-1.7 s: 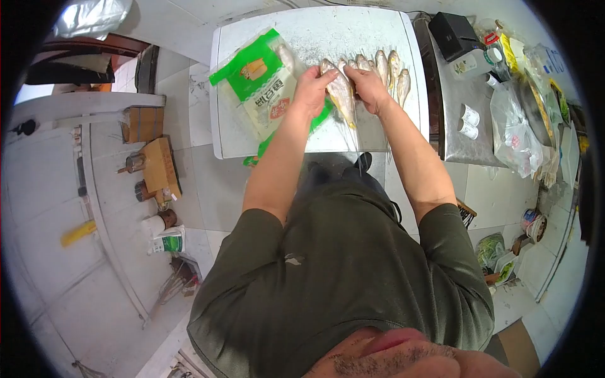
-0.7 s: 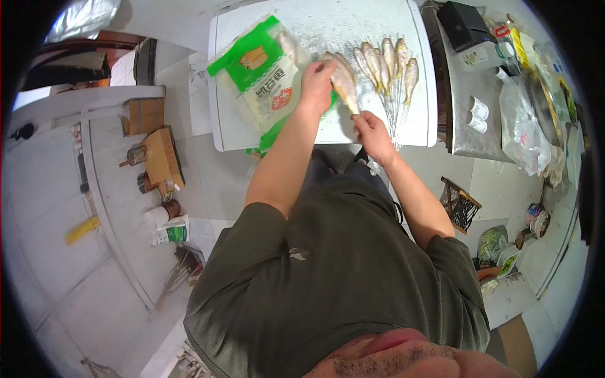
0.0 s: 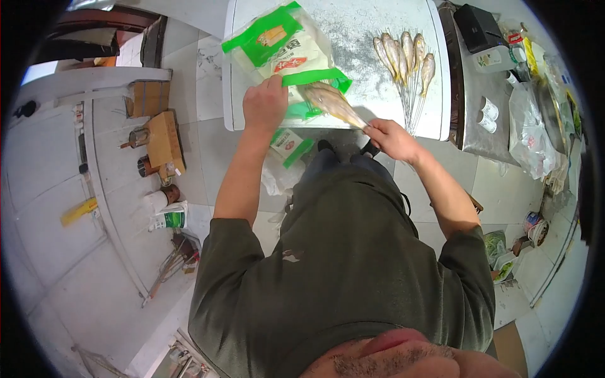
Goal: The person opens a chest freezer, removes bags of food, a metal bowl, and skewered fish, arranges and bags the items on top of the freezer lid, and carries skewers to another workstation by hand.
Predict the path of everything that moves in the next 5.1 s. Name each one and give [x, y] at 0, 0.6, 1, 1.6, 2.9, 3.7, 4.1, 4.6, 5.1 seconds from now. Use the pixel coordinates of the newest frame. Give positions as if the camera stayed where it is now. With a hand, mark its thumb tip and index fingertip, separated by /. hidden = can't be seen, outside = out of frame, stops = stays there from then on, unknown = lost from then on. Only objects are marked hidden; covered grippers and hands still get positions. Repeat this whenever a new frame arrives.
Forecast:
left hand: [285, 88]/[280, 86] [294, 81]/[288, 75] [354, 110]/[348, 104] [393, 107]/[395, 109] [407, 99]/[400, 99] [398, 97]/[395, 99] [400, 97]/[399, 97] [399, 94]/[402, 97] [336, 108]/[329, 94]
right hand: [367, 132]/[372, 142] [283, 79]/[280, 79] [387, 104]/[395, 97] [406, 94]/[410, 92] [419, 102]/[423, 107] [411, 88]/[419, 95] [412, 86]/[411, 91] [397, 90]/[398, 98] [412, 98]/[412, 109]

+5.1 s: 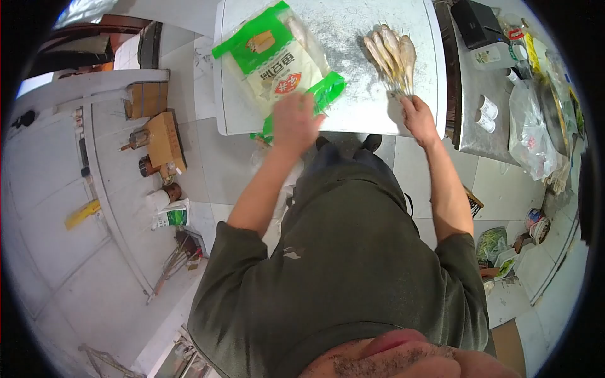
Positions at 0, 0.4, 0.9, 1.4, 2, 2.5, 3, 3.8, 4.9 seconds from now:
large bunch of skewered fish: [392, 60] [350, 120] [339, 100] [314, 105] [298, 93] hidden hidden hidden hidden
green and clear food bag: [277, 66] [276, 61] [271, 61] [269, 58] [269, 53] [260, 52] [275, 60] [289, 58] [300, 82]
left hand: [322, 115]/[314, 101] [271, 91]/[264, 94] [261, 97]/[255, 98] [276, 89]/[267, 91] [276, 81]/[267, 81] [276, 86]/[269, 87] [292, 115]/[288, 113] [335, 112]/[333, 116] [300, 127]/[298, 116]
right hand: [404, 100]/[404, 110] [399, 152]/[406, 160] [389, 126]/[393, 134] [359, 139]/[363, 145] [325, 117]/[332, 119] [281, 91]/[284, 87] [328, 97]/[328, 88] [295, 97]/[301, 94] [304, 114]/[306, 117]

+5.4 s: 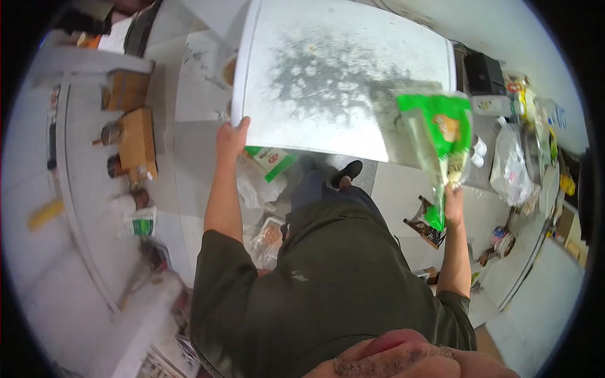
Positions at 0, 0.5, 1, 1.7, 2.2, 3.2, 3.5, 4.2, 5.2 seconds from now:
green and clear food bag: [441, 144] [479, 219] [443, 148] [438, 157] [436, 168] stops
white chest freezer lid: [348, 74] [362, 69] outside [359, 11] stops
clear and blue plastic bag: hidden hidden [363, 85] [316, 75] [307, 79] stops
left hand: [248, 119]/[232, 127] [185, 64]/[196, 53] outside [314, 88]/[315, 84] [327, 110]/[330, 106] [336, 112]/[330, 104] [325, 110]/[320, 109] [319, 104]/[314, 101] [334, 115]/[333, 110]
right hand: [445, 183]/[442, 181] [456, 240]/[451, 241] [439, 176]/[435, 180] [433, 182]/[434, 181] [431, 192]/[431, 191] [432, 193]/[432, 192] [431, 196]/[432, 195] [434, 188]/[433, 187] [433, 191]/[434, 189]

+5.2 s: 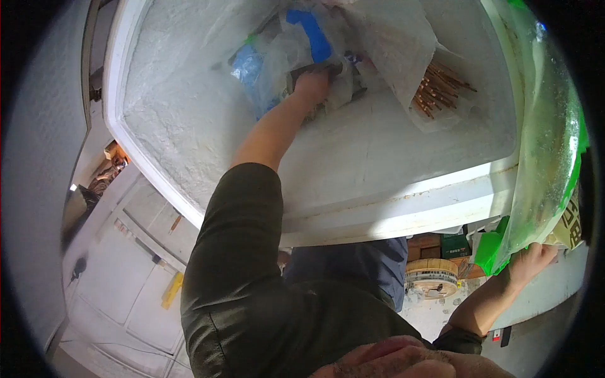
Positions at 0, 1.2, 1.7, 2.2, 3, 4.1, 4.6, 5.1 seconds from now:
green and clear food bag: [549, 156] [556, 191] [359, 78] [305, 50] hidden [300, 56] stops
rectangular metal tray: [320, 66] hidden outside [189, 356] hidden hidden hidden hidden
left hand: [328, 87]/[323, 77] outside outside [244, 371]/[232, 368] outside [340, 298]/[326, 292] [512, 304]/[492, 298] [535, 285]/[526, 272]
right hand: [541, 227]/[545, 214] [528, 305]/[531, 295] [436, 242]/[486, 222] [279, 88]/[302, 72] unknown

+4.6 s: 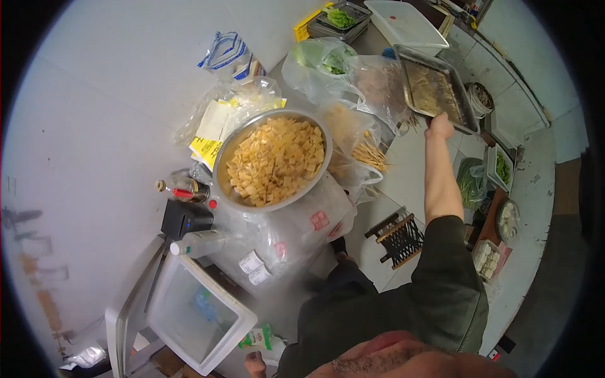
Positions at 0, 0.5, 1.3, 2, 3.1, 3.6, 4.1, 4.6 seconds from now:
rectangular metal tray: [436, 90] [375, 72] hidden hidden hidden hidden hidden hidden
clear and blue plastic bag: [204, 303] [204, 303] [204, 303] [204, 303] [194, 309] [196, 303] [195, 307] [193, 309]
left hand: [257, 348]/[255, 350] [267, 341]/[264, 340] outside [194, 360]/[189, 361] [188, 352]/[185, 351] [198, 317]/[200, 317] [192, 319]/[194, 318] [192, 321]/[193, 319]
right hand: [443, 113]/[438, 112] [374, 84]/[371, 85] [187, 337]/[188, 331] [223, 328]/[217, 324] [193, 314]/[192, 312] [190, 312]/[189, 309] [203, 326]/[200, 325] [210, 313]/[208, 309]

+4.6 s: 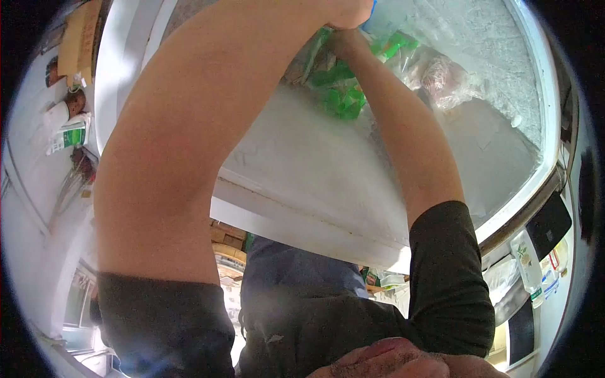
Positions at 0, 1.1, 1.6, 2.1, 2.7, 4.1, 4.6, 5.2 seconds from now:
clear and blue plastic bag: [370, 11] hidden [98, 191] hidden hidden hidden hidden hidden
few brown food skewers: hidden hidden [289, 141] [159, 191] [183, 130] [189, 135] [177, 136] [150, 189]
white plastic bag: [188, 127] [188, 127] [188, 127] [188, 127] [189, 125] [196, 123] [184, 127] [156, 181]
green and cream food pouch: [220, 84] [220, 84] [220, 84] [220, 84] [217, 87] [210, 92] [193, 92] [155, 151]

